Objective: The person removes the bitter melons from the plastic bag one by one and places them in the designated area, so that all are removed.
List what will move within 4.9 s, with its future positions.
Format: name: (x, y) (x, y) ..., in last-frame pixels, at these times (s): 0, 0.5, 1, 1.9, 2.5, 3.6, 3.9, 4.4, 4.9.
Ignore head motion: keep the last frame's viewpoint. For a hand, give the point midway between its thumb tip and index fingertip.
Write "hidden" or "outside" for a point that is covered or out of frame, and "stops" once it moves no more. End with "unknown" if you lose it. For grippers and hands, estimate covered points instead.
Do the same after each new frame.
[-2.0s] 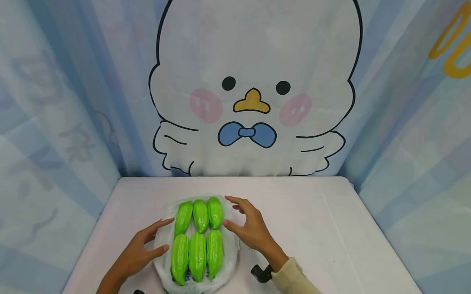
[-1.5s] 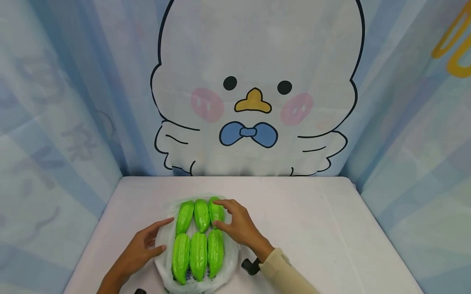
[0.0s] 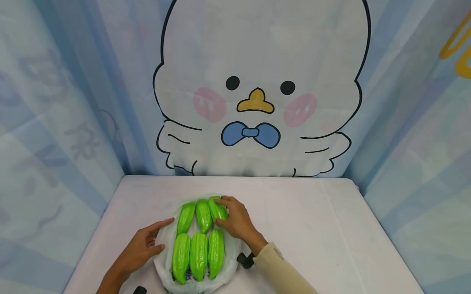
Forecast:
green bitter melon: (219, 211) (221, 209) (236, 203) (252, 208) stops
right hand: (216, 209) (219, 209) (235, 202) (250, 205) (250, 206) (217, 205) (207, 211) (200, 213) (205, 209)

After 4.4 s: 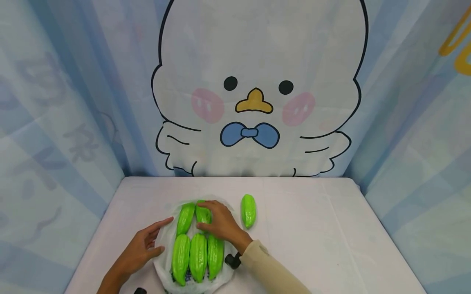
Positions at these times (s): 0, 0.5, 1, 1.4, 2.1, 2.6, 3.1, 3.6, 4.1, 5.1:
green bitter melon: (203, 214) (206, 212) (211, 210) (219, 205) (249, 198) (266, 203) (269, 208) stops
right hand: (199, 213) (204, 210) (209, 210) (217, 205) (248, 196) (264, 201) (267, 206) (268, 207) (264, 204) (231, 218)

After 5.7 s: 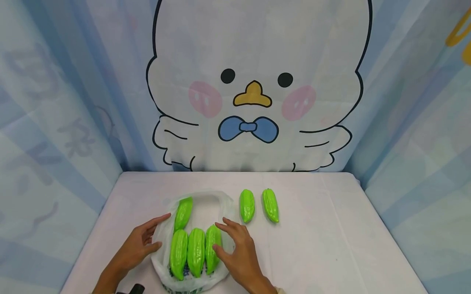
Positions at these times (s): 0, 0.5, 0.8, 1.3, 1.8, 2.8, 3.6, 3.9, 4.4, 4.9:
green bitter melon: (213, 248) (213, 248) (213, 248) (218, 242) (220, 239) (250, 238) (254, 243) stops
right hand: (216, 233) (211, 240) (209, 245) (214, 241) (217, 238) (248, 234) (252, 239) (253, 238) (242, 232) (214, 236)

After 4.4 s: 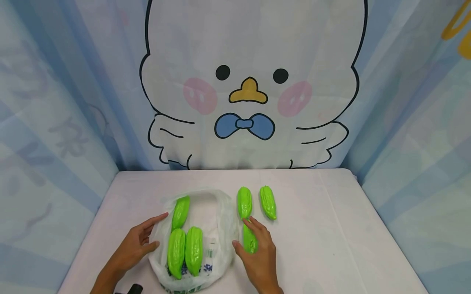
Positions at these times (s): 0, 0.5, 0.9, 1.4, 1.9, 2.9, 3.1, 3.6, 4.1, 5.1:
green bitter melon: (194, 251) (194, 251) (194, 251) (195, 247) (201, 241) (243, 229) (254, 230) (269, 235) stops
right hand: (239, 229) (211, 234) (194, 243) (190, 244) (200, 238) (241, 228) (252, 228) (267, 232) (266, 234) (258, 224)

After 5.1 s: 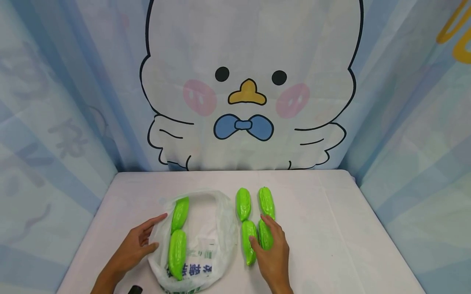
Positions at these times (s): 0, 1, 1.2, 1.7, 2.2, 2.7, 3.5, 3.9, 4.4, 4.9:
green bitter melon: (177, 254) (177, 254) (177, 254) (178, 252) (185, 245) (193, 242) (216, 221) (232, 210) (253, 205) (269, 202)
right hand: (257, 225) (202, 233) (190, 238) (175, 248) (183, 243) (190, 239) (215, 216) (231, 207) (251, 201) (270, 198)

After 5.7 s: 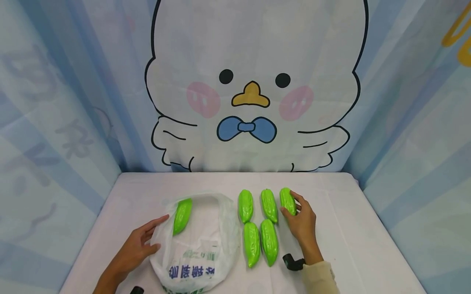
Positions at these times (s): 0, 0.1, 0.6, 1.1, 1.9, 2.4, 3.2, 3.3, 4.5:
right hand: (287, 199) (288, 199) (288, 199) (288, 198) (269, 191) (239, 196) (197, 211) (195, 212) (185, 214)

